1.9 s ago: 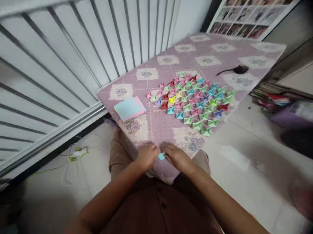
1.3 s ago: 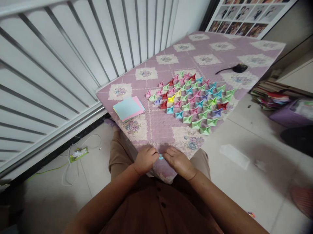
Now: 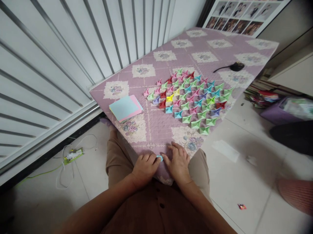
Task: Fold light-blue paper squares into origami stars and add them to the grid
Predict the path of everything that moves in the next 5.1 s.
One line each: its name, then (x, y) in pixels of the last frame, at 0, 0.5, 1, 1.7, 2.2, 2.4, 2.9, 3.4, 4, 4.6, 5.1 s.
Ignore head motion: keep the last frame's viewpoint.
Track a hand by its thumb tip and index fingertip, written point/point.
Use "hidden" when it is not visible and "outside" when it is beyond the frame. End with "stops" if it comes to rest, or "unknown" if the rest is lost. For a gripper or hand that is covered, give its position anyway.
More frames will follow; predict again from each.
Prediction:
light-blue origami star: (159, 158) (160, 157) (160, 158) (162, 159) (161, 159) (162, 158) (161, 157) (161, 157) (161, 157) (164, 152) (164, 149)
left hand: (156, 165)/(160, 158) (157, 166)/(161, 158) (159, 169)/(161, 159) (157, 167)/(163, 161) (160, 166)/(162, 161) (159, 169)/(162, 161) (150, 167)/(158, 154) (157, 155)/(160, 155) (159, 155)/(160, 156) (157, 150)/(159, 150) (154, 149)/(156, 149)
right hand: (164, 153)/(169, 147) (165, 152)/(168, 146) (164, 152)/(170, 140) (168, 154)/(174, 142) (169, 154)/(175, 141) (167, 153)/(173, 141) (165, 162)/(162, 155) (167, 156)/(164, 154) (163, 155)/(162, 158) (170, 151)/(167, 153) (173, 150)/(171, 151)

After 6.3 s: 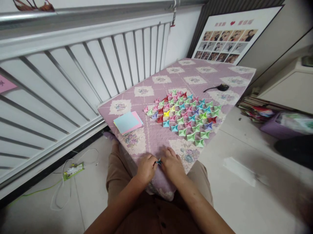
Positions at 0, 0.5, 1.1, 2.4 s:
light-blue origami star: (159, 162) (161, 161) (154, 124) (155, 104)
left hand: (155, 163)/(157, 164) (156, 163)/(158, 165) (148, 128)/(149, 128) (151, 104)/(151, 104)
right hand: (164, 161)/(161, 162) (164, 161)/(161, 160) (172, 148)/(170, 149) (172, 147)/(170, 147)

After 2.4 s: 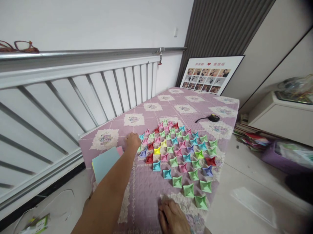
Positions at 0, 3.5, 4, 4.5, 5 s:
light-blue origami star: (141, 137) (137, 143) stops

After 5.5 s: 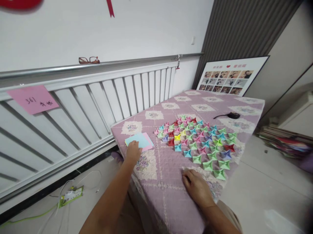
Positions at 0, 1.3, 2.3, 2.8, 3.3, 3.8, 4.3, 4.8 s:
light-blue paper square: (137, 140) (135, 140) (169, 175) stops
left hand: (140, 148)/(139, 143) (136, 145)/(136, 147) (167, 188)/(170, 188) (156, 183)/(161, 178) (158, 183)/(161, 180) (157, 182)/(158, 185) (156, 178)/(154, 183) (156, 178)/(153, 181)
right hand: (184, 176)/(184, 178) (186, 176)/(185, 179) (185, 184)/(177, 177) (183, 182)/(179, 181) (181, 182)/(179, 183) (182, 181)/(179, 178) (180, 175)/(179, 169) (178, 174)/(179, 168)

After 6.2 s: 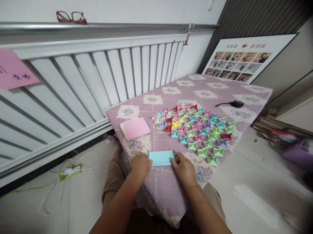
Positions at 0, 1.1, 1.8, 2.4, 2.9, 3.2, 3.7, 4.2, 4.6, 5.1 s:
left hand: (151, 160)/(147, 160) (156, 163)/(162, 158) (160, 169)/(162, 167) (147, 169)/(154, 168) (145, 169)/(153, 168) (145, 169)/(153, 168) (147, 169)/(154, 168) (142, 169)/(150, 168) (148, 167)/(154, 161) (153, 166)/(155, 165)
right hand: (173, 158)/(174, 155) (173, 160)/(174, 155) (166, 167)/(164, 167) (161, 165)/(165, 165) (167, 164)/(172, 165) (178, 163)/(182, 167) (155, 175)/(153, 165) (175, 172)/(173, 164) stops

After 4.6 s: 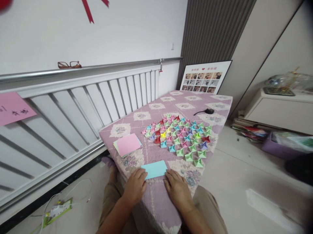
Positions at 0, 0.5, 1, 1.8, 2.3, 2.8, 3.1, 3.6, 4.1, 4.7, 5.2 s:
light-blue paper square: (155, 170) (155, 170) (158, 178) (159, 181) (159, 179) stops
left hand: (142, 181)/(147, 173) (146, 178)/(148, 178) (163, 200)/(163, 193) (152, 189)/(153, 192) (153, 183)/(151, 188) (153, 182)/(149, 186) (153, 182)/(149, 185) (153, 181)/(149, 183) (153, 180)/(149, 183) (158, 185)/(159, 184) (161, 189)/(162, 186)
right hand: (167, 180)/(165, 173) (167, 180)/(164, 175) (165, 185)/(161, 184) (167, 188)/(165, 188) (164, 181)/(168, 187) (163, 179)/(168, 186) (163, 179)/(168, 186) (163, 179)/(168, 186) (163, 179)/(168, 186) (163, 180)/(168, 184) (168, 187)/(164, 184)

